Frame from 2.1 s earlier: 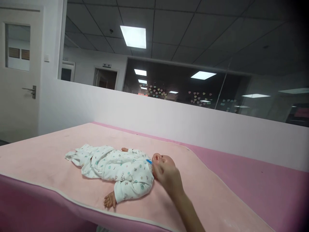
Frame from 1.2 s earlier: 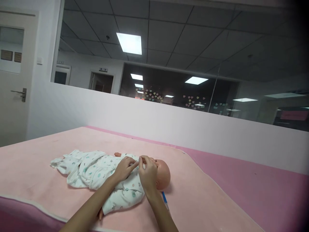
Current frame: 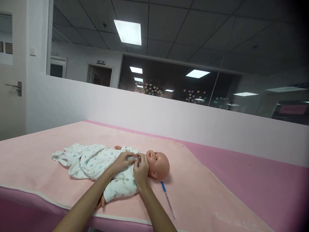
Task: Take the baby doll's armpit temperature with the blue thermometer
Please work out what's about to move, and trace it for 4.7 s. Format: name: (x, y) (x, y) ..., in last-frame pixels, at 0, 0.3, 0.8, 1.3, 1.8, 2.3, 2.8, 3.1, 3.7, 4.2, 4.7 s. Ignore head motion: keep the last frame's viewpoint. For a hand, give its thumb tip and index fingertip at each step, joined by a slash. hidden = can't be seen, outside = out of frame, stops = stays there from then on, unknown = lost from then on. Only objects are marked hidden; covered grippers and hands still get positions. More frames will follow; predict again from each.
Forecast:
left hand: (136, 160)/(140, 156) (135, 160)/(139, 158) (135, 161)/(138, 161) (134, 160)/(138, 159) (126, 151)/(128, 150) (124, 159)/(128, 158) (125, 157)/(126, 158) (124, 159)/(126, 159) (123, 159)/(126, 159) (125, 157)/(126, 158) (124, 160)/(128, 157)
right hand: (139, 160)/(136, 156) (138, 162)/(134, 158) (139, 162)/(134, 159) (138, 162)/(133, 159) (139, 161)/(134, 156) (134, 160)/(130, 160) (133, 159)/(131, 161) (133, 159)/(131, 162) (131, 161)/(129, 160) (130, 162)/(126, 160) (137, 161)/(131, 157)

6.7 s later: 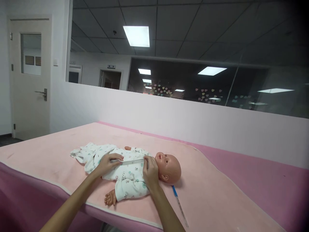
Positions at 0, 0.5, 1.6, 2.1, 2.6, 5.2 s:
blue-tipped thermometer: (180, 204) (180, 204) hidden hidden (169, 183) hidden

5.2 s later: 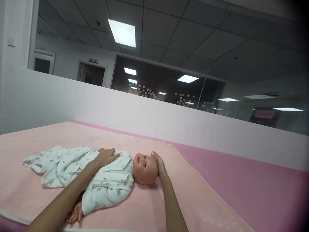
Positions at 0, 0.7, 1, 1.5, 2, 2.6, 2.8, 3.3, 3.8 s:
right hand: (154, 153)/(153, 151) (161, 152)/(164, 150) (153, 153)/(149, 153) (157, 152)/(154, 150) (153, 152)/(149, 153) (152, 153)/(147, 154) (156, 152)/(152, 152) stops

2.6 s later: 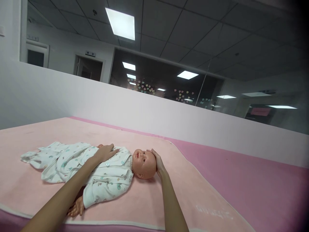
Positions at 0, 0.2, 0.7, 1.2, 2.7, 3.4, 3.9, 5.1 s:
left hand: (119, 149)/(113, 152) (119, 149)/(113, 152) (119, 150)/(113, 152) (119, 149)/(113, 152) (118, 149)/(113, 152) (118, 149)/(113, 152) (120, 152)/(122, 149) (119, 149)/(120, 155)
right hand: (152, 149)/(147, 150) (155, 148)/(151, 148) (156, 148)/(153, 147) (155, 148)/(151, 148) (151, 148)/(145, 150) (154, 148)/(150, 148) (154, 147)/(151, 147) (136, 145)/(135, 152)

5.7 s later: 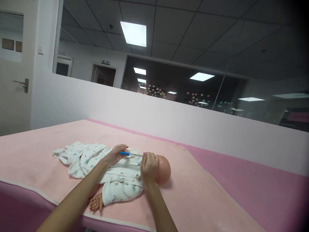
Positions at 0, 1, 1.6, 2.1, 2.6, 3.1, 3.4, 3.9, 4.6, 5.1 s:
blue-tipped thermometer: (134, 155) (137, 154) (137, 155) (190, 203) (174, 203) stops
left hand: (124, 147)/(127, 147) (123, 152)/(122, 148) (124, 149)/(127, 150) (139, 166)/(141, 162) (138, 161)/(140, 161) (138, 159)/(139, 159) (137, 161)/(139, 160) (136, 161)/(139, 161) (136, 162)/(136, 157) (127, 168)/(130, 162)
right hand: (146, 154)/(144, 160) (147, 157)/(144, 155) (149, 157)/(145, 160) (200, 209)/(200, 212) (152, 182)/(149, 179) (140, 161)/(136, 162) (139, 162)/(136, 160) (140, 162)/(135, 162) (137, 163)/(135, 162) (133, 164)/(130, 160)

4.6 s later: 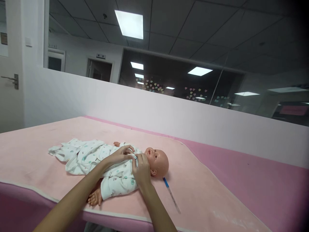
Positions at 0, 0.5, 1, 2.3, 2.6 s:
left hand: (134, 158)/(134, 153) (125, 164)/(128, 158) (123, 163)/(126, 158) (125, 158)/(127, 158) (124, 158)/(127, 158)
right hand: (135, 158)/(134, 158) (131, 159)/(128, 156) (128, 158)/(127, 159) stops

